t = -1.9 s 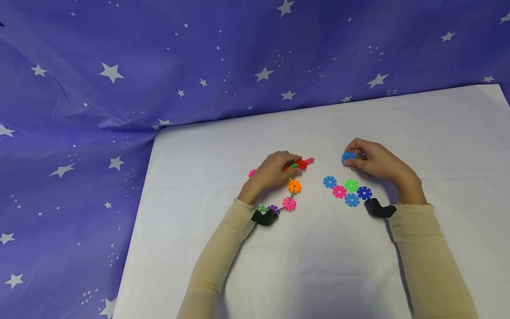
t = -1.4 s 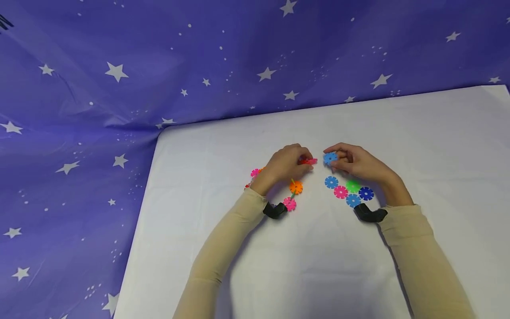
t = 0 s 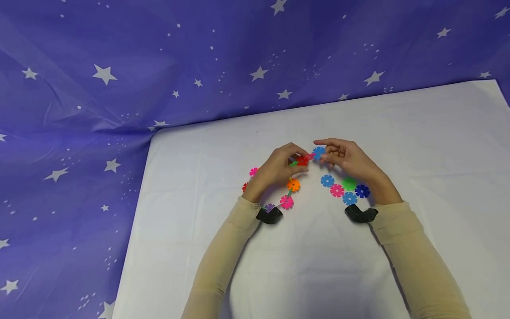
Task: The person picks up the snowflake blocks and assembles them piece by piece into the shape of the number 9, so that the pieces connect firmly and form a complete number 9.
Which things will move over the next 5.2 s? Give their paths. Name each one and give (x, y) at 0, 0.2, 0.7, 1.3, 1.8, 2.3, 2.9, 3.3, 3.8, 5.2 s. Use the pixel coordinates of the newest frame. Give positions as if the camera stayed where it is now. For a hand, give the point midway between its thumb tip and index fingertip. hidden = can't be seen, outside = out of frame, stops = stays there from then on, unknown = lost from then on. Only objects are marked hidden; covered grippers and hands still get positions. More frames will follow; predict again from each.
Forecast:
multicolored snowflake block ring assembly: (293, 185) (293, 186) (287, 182) stops
light blue snowflake block: (319, 153) (317, 153) (310, 152) (310, 158) (310, 157) (310, 157) (310, 158) (307, 156) stops
light blue snowflake block: (328, 181) (328, 181) (326, 180) (326, 167) (322, 162) (317, 158) (315, 161) (315, 160) stops
pink snowflake block: (337, 191) (337, 191) (337, 191) (337, 191) (337, 191) (337, 191) (337, 191) (337, 191) (335, 189) (328, 160)
right hand: (318, 150) (322, 151) (326, 181) (327, 165) (326, 161) (321, 161) (319, 165) (327, 168) (334, 191) (326, 159)

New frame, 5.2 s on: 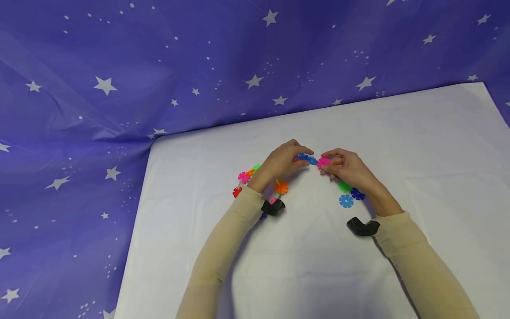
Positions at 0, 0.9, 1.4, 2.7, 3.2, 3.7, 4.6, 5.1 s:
green snowflake block: (344, 187) (344, 187) (344, 187) (344, 186) (340, 165) (329, 163) stops
right hand: (321, 162) (321, 163) (320, 163) (343, 187) (338, 168) (328, 162) stops

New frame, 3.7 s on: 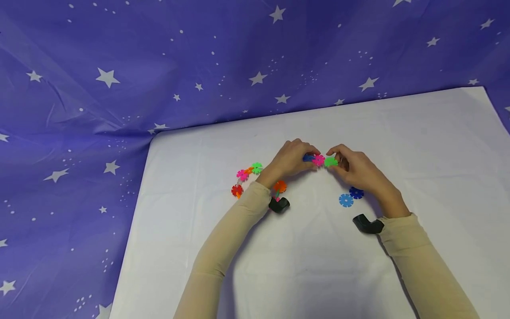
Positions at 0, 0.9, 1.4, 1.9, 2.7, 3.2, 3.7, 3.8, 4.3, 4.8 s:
light blue snowflake block: (346, 200) (346, 200) (346, 200) (346, 200) (345, 195) (342, 170) (339, 165) stops
right hand: (329, 162) (330, 162) (328, 164) (326, 163) (344, 197) (341, 165) (340, 160) (339, 161) (337, 162) (336, 163)

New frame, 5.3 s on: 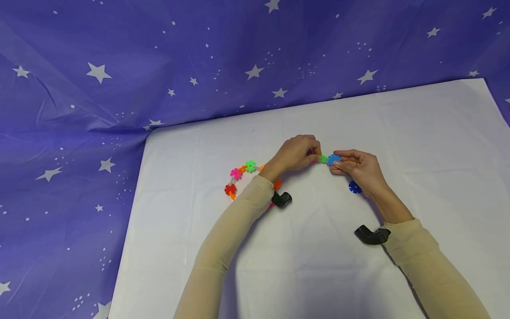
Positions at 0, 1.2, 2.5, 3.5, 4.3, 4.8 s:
multicolored snowflake block ring assembly: (277, 184) (276, 183) (264, 169) (264, 169) (274, 184) (273, 181)
pink snowflake block: hidden (312, 150) hidden hidden (312, 158) (317, 164)
light blue snowflake block: (334, 160) (329, 157) (330, 159) (332, 158) (331, 161) (333, 172)
dark blue snowflake block: (355, 187) (355, 187) (343, 160) (343, 159) (341, 161) (339, 177)
left hand: (318, 157) (321, 155) (332, 161) (333, 160) (238, 173) (237, 163)
right hand: (335, 159) (355, 171) (341, 160) (339, 160) (337, 159) (336, 164)

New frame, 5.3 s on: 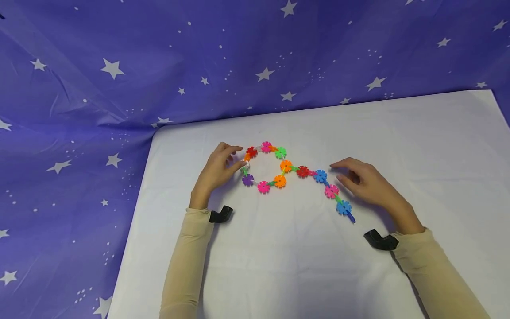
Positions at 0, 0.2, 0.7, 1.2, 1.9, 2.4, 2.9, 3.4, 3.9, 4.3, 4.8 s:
multicolored snowflake block ring assembly: (280, 181) (280, 181) (279, 173) (283, 170) (291, 164) (294, 162) (293, 164) (293, 164) (293, 164) (294, 164) (296, 166)
light blue snowflake block: (320, 176) (321, 176) (308, 198) (309, 201) (315, 198) (314, 196) (315, 198) (317, 198) (318, 197) (320, 196) (322, 196)
light blue snowflake block: (326, 183) (326, 184) (305, 207) (306, 209) (310, 205) hidden hidden hidden hidden hidden hidden
pink snowflake block: (331, 191) (331, 191) (301, 215) (301, 217) (305, 215) (303, 212) (304, 213) (305, 213) (307, 213) (312, 212) (314, 212)
green snowflake block: (338, 199) (338, 199) (297, 224) (298, 226) (298, 219) (296, 217) (297, 219) (298, 219) (300, 218) (305, 218) (307, 218)
light blue snowflake block: (343, 207) (344, 207) (293, 233) (293, 234) (292, 228) (290, 224) (291, 225) (292, 225) (293, 226) (299, 227) (301, 226)
dark blue snowflake block: (351, 218) (352, 218) (288, 244) (289, 245) (285, 230) (282, 227) (285, 227) (288, 227) (289, 228) (295, 232) (296, 230)
left hand: (243, 158) (247, 158) (258, 161) (273, 170) (302, 229) (298, 223) (301, 226) (302, 227) (304, 227) (310, 228) (311, 227)
right hand: (335, 175) (329, 182) (316, 205) (307, 166) (315, 156) (318, 153) (315, 153) (315, 153) stops

